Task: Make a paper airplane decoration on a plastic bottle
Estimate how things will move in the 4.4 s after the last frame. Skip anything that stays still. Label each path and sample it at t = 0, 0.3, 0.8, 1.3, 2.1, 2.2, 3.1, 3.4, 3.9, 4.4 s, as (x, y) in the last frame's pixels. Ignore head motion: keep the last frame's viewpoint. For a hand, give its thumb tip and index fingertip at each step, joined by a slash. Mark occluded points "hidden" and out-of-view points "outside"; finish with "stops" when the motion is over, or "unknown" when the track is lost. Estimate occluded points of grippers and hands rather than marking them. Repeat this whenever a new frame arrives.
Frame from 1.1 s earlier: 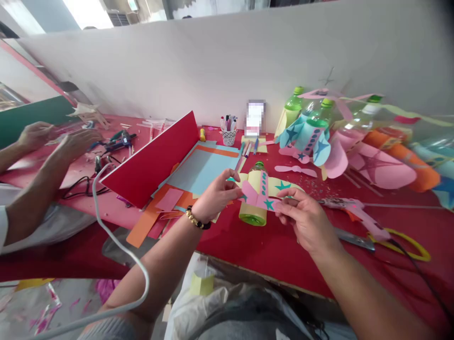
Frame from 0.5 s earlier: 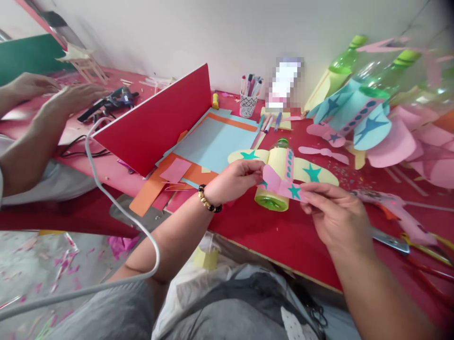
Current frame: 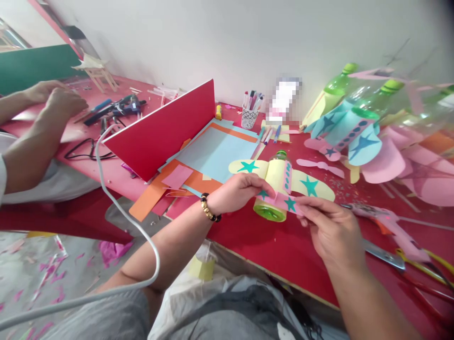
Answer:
left hand: (264, 189)/(274, 198) (261, 190)/(274, 198) (261, 192)/(273, 200) (260, 192)/(271, 200) (262, 192)/(270, 202) (263, 192)/(270, 203) (260, 195)/(264, 200) (266, 199)/(261, 198) (262, 199)/(264, 197) (262, 199)/(271, 203)
right hand: (299, 206)/(300, 199) (299, 206)/(299, 199) (298, 207)/(299, 200) (296, 207)/(296, 200) (294, 209)/(286, 203) (294, 209)/(284, 202) (292, 210)/(280, 203) stops

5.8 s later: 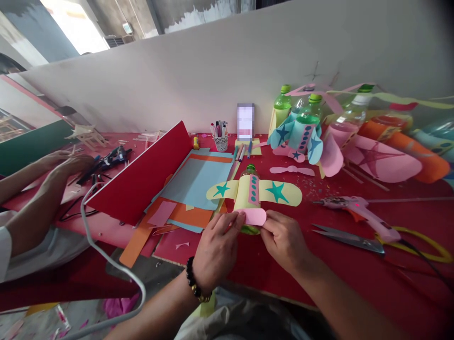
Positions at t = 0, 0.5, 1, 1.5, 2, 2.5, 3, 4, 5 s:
green bottle with yellow paper wings: (248, 195) (248, 195) (248, 195) (244, 194) (244, 176) (253, 159) stops
pink paper tail with stars: (251, 218) (249, 218) (248, 219) (242, 214) (245, 204) (253, 186) (252, 188) (255, 187) (260, 185)
left hand: (230, 232)/(248, 214) (229, 231)/(247, 214) (229, 192)/(234, 172) (257, 164)/(248, 157) (253, 133)/(249, 124) (259, 134)/(251, 115) (269, 167)/(260, 111) (261, 156)/(254, 115) (263, 157)/(254, 115)
right hand: (263, 223)/(255, 229) (263, 227)/(255, 232) (275, 209)/(265, 197) (290, 196)/(279, 191) (300, 190)/(297, 201) (299, 190)/(297, 204) (284, 193)/(284, 200) (257, 195)/(256, 182) (241, 221)/(242, 224)

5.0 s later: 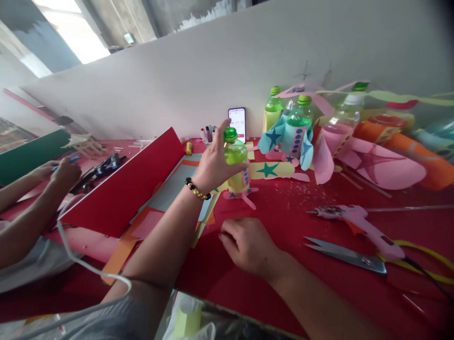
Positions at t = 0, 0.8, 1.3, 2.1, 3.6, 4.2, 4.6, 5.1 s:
green bottle with yellow paper wings: (236, 165) (227, 165) (231, 166) (231, 168) (232, 172) stops
pink paper tail with stars: (243, 196) (238, 194) (244, 198) (241, 198) (229, 204) (234, 203) stops
left hand: (246, 165)/(234, 121) (235, 157)/(219, 121) (238, 156)/(218, 126) (238, 152)/(215, 126) (238, 166)/(230, 124) (232, 151)/(223, 120) (209, 137)/(213, 131) (187, 122)/(198, 132)
right hand: (223, 235)/(225, 239) (241, 208)/(240, 197) (246, 203)/(247, 194) (239, 204)/(245, 195) (242, 203)/(249, 209) stops

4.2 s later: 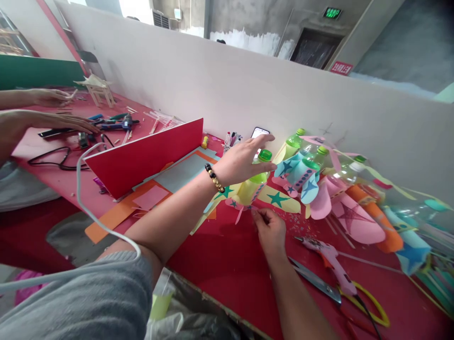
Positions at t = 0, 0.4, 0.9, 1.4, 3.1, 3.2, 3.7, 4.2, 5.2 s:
pink paper propeller: hidden hidden hidden hidden hidden (317, 218) (290, 275) (267, 248) (251, 250)
pink hot glue gun: (327, 254) (327, 254) (327, 254) (327, 254) (327, 254) (327, 254) (328, 252) (320, 261) (298, 285)
left hand: (275, 167)/(275, 140) (262, 149)/(266, 146) (267, 134)/(266, 144) (270, 129)/(267, 141) (310, 228)/(306, 219) (312, 230)/(307, 224) (272, 281)/(284, 277) (249, 262)/(259, 259) (237, 279)/(246, 267)
right hand: (253, 210)/(253, 216) (253, 210)/(254, 217) (253, 210)/(254, 218) (253, 210)/(253, 217) (279, 296)/(276, 299) (354, 298)/(348, 299) (330, 267)/(331, 266) unknown

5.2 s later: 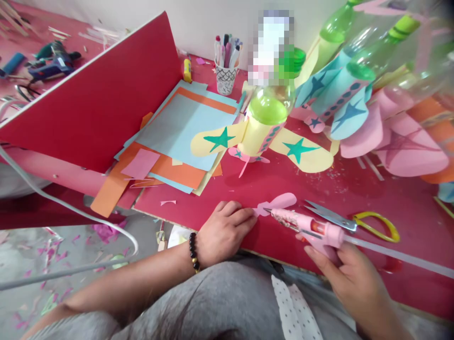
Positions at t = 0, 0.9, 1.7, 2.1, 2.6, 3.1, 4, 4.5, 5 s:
pink hot glue gun: (316, 230) (305, 224) (298, 222) (302, 228) (310, 224) (301, 216) (337, 213) (350, 215) (371, 207)
left hand: (250, 230)/(259, 218) (251, 231)/(257, 218) (250, 231)/(257, 219) (250, 232)/(257, 218) (250, 232)/(257, 219) (249, 231)/(258, 219) (250, 226)/(259, 213) (252, 221)/(252, 207) (247, 218)/(250, 212)
right hand: (307, 247)/(307, 237) (303, 241)/(301, 228) (301, 239)/(299, 224) (307, 246)/(303, 234) (316, 242)/(314, 237) (308, 232)/(306, 220) (330, 232)/(332, 229) (334, 226)/(332, 218) (353, 212)/(348, 208)

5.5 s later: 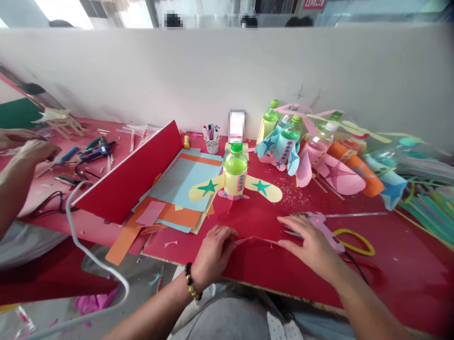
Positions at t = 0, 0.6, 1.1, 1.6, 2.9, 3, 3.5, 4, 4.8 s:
pink paper propeller: (252, 239) (240, 174) (235, 140) (235, 142) (232, 145) (230, 145) (227, 143) stops
left hand: (234, 241)/(237, 239) (215, 181)/(220, 181) (217, 145)/(216, 143) (218, 140)/(232, 145) (220, 141)/(233, 147) (220, 142)/(233, 146) (216, 143)/(224, 144) (209, 151)/(214, 148) (218, 137)/(222, 147)
right hand: (281, 236)/(277, 218) (268, 177)/(259, 173) (261, 144)/(252, 139) (252, 138)/(252, 138) (246, 149)/(226, 135) (245, 155)/(223, 137) (246, 159)/(225, 142) stops

